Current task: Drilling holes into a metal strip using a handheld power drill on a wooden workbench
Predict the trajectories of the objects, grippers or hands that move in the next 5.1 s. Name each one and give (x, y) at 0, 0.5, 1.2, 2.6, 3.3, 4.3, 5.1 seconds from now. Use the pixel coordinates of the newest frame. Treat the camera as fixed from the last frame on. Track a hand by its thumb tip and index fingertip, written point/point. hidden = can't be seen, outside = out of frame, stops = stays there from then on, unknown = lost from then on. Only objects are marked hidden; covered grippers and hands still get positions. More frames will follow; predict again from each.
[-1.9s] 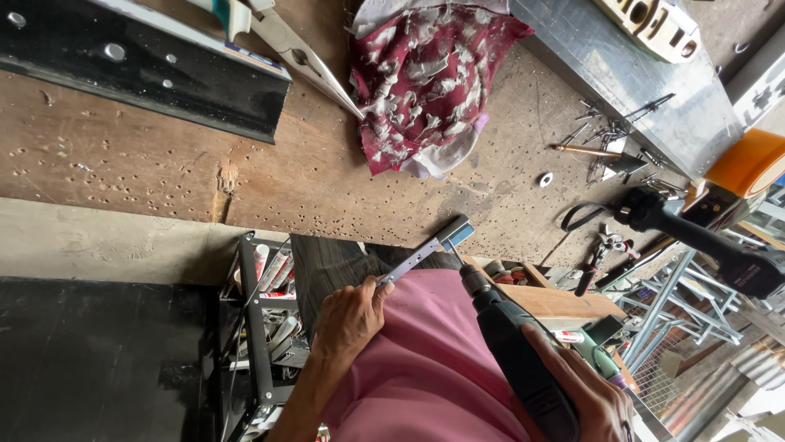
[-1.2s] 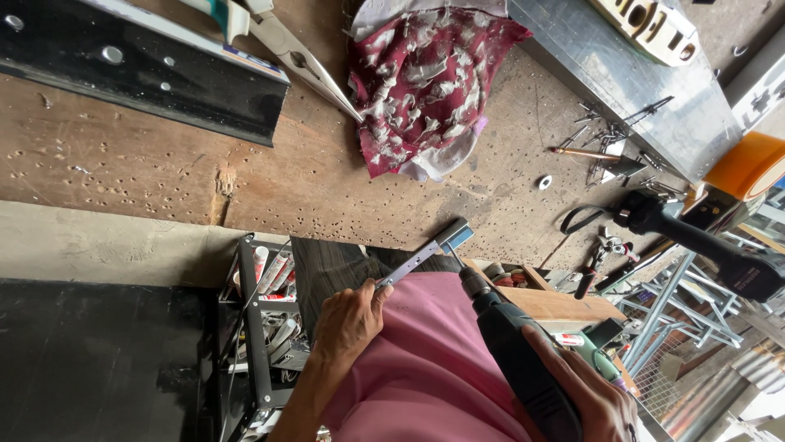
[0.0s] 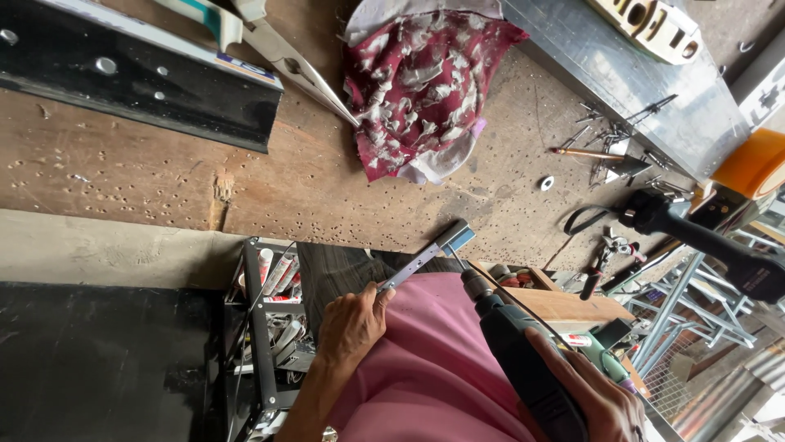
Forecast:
dark corded power drill: (524, 359) (522, 355) (519, 357) (518, 356) (517, 355) (516, 359) (548, 358)
right hand: (528, 378)/(533, 323) (525, 382)/(532, 321) (523, 384)/(528, 324) (534, 380)/(529, 322) (521, 382)/(529, 322) (526, 385)/(524, 326) (564, 388)/(581, 348)

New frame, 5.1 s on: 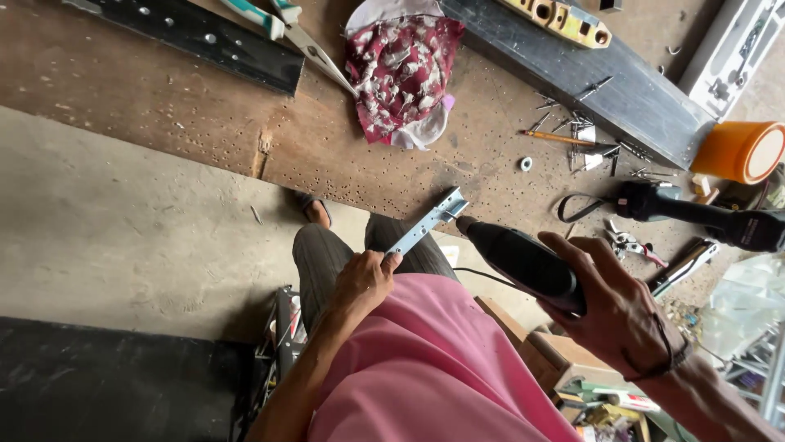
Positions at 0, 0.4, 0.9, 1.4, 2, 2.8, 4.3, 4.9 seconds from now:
perforated silver metal strip: (424, 226) (425, 222) (433, 224) (367, 222) (324, 254) (435, 235) (435, 237) (437, 243)
dark corded power drill: (525, 262) (523, 267) (554, 278) (662, 308) (660, 313) (581, 299) (549, 279) (545, 267)
left hand: (399, 252)/(385, 278) (400, 250)/(384, 271) (410, 253)/(396, 268) (351, 276)/(342, 304) (300, 307)/(302, 325) (406, 262)/(393, 277) (409, 267)/(396, 279) (408, 271)/(393, 285)
right hand: (547, 295)/(546, 239) (527, 304)/(524, 244) (545, 304)/(549, 260) (702, 318)/(665, 283) (700, 352)/(642, 306) (580, 333)/(594, 282) (537, 312)/(556, 249) (539, 298)/(554, 238)

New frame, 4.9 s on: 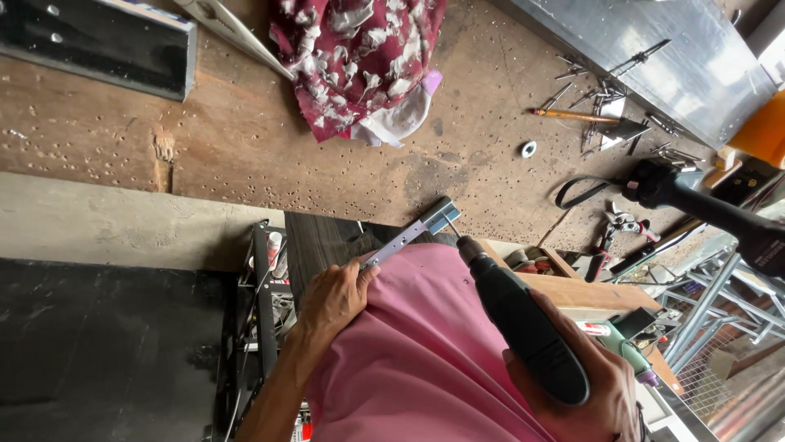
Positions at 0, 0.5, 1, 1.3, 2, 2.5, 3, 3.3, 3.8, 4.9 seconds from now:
dark corded power drill: (525, 325) (517, 325) (512, 322) (513, 322) (509, 320) stops
right hand: (512, 361)/(542, 291) (502, 361)/(536, 290) (500, 360)/(526, 290) (497, 361)/(525, 289) (497, 355)/(522, 287) (497, 354)/(521, 285) (495, 355)/(521, 286) (494, 352)/(521, 285) stops

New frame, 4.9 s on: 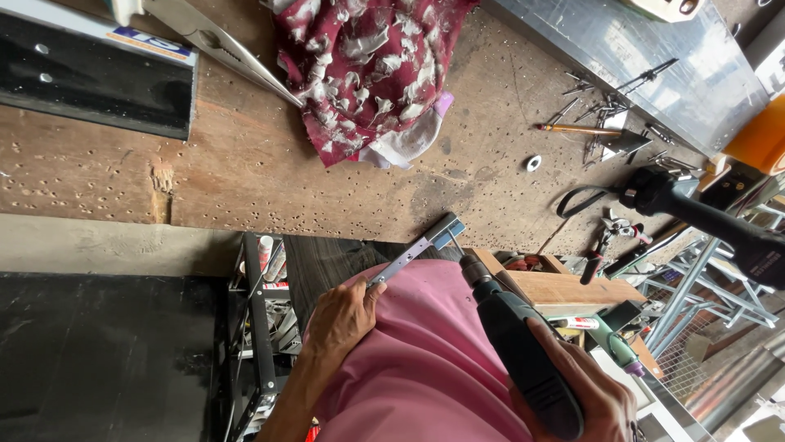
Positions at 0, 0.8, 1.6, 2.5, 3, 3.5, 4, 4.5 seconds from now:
perforated silver metal strip: (416, 250) (415, 252) (416, 249) (415, 251) (416, 250) (416, 254) (411, 245) (406, 237)
dark corded power drill: (524, 350) (523, 348) (521, 346) (516, 346) (518, 342) (515, 345) (530, 367) (566, 425)
right hand: (508, 381)/(534, 316) (510, 375)/(536, 315) (513, 373)/(532, 316) (512, 370)/(530, 315) (513, 371)/(532, 312) (510, 371)/(529, 314) (520, 385)/(545, 314) (544, 384)/(575, 320)

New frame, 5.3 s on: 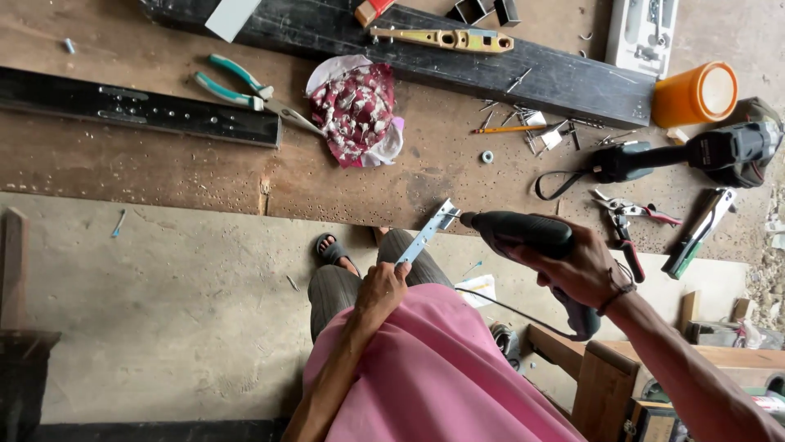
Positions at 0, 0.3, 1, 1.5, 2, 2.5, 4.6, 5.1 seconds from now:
perforated silver metal strip: (426, 236) (417, 231) (280, 265) (430, 143) (433, 135) stops
dark corded power drill: (530, 239) (623, 267) (665, 303) (553, 188) (555, 184) stops
left hand: (409, 263)/(400, 277) (399, 256)/(391, 278) (289, 303)/(268, 338) (412, 177)/(401, 170) (407, 169)/(406, 154) (289, 279)/(290, 269) (252, 332)/(254, 321) (268, 368)/(274, 380)
right hand: (520, 257)/(524, 222) (634, 275)/(617, 265) (728, 344)/(712, 276) (528, 220)/(560, 187) (540, 211)/(583, 178) (705, 215)/outside unknown

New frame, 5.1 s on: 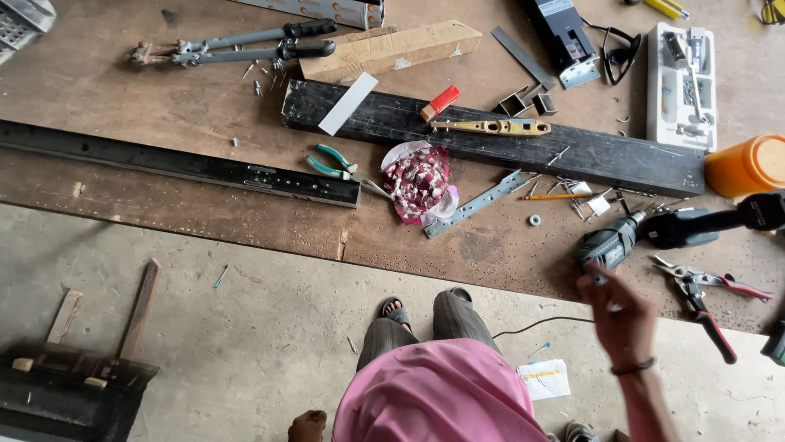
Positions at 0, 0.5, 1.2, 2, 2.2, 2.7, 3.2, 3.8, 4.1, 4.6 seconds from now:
left hand: (323, 412)/(327, 425) (308, 372)/(310, 359) (309, 393)/(297, 389) (281, 195)/(256, 182) (286, 195)/(260, 181) (285, 195)/(261, 182) (283, 188)/(257, 175) (280, 189)/(257, 172) stops
right hand: (586, 282)/(590, 267) (516, 340)/(515, 331) (515, 320)/(515, 306) (532, 255)/(535, 243) (537, 248)/(540, 237) (541, 249)/(543, 236) (533, 242)/(537, 228) (536, 244)/(541, 229) (532, 251)/(541, 233) (531, 249)/(541, 232)

